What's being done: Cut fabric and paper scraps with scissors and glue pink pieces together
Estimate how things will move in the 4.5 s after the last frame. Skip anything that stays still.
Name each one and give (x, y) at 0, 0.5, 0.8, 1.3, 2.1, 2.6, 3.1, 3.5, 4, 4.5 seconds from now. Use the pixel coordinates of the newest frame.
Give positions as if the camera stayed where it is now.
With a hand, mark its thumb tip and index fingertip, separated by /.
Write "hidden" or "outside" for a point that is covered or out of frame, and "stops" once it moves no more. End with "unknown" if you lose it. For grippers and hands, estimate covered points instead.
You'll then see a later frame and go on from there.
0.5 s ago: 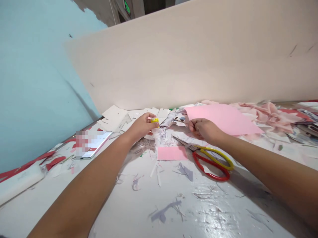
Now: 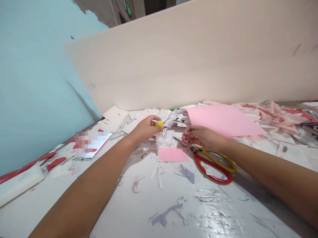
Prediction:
small clear tape roll with yellow core: (159, 124) (162, 128) (163, 132) (156, 140) (157, 135) (157, 135) (156, 133) (157, 130) (164, 136) (163, 138)
small pink paper rectangle: (173, 155) (173, 155) (173, 155) (171, 154) (173, 150) (173, 148) (175, 150) (174, 157) stops
left hand: (164, 127)/(161, 122) (167, 131)/(166, 124) (168, 135)/(167, 128) (157, 147)/(157, 146) (161, 146)/(160, 141) (161, 146)/(160, 139) (161, 142)/(160, 138) (158, 137)/(164, 127) (165, 144)/(167, 133) (164, 146)/(165, 135)
right hand: (187, 137)/(189, 134) (192, 130)/(193, 134) (190, 136)/(180, 126) (179, 149)/(180, 150) (179, 145)/(183, 143) (179, 144)/(182, 137) (179, 145)/(182, 140) (179, 151)/(180, 144) stops

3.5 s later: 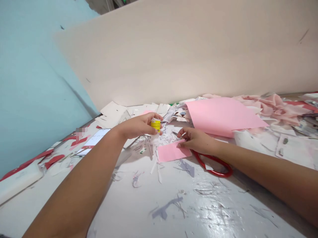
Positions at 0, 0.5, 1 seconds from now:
small clear tape roll with yellow core: (156, 125) (163, 131) (162, 132)
left hand: (157, 132)/(163, 121) (164, 139)/(166, 128) (163, 141)/(165, 129)

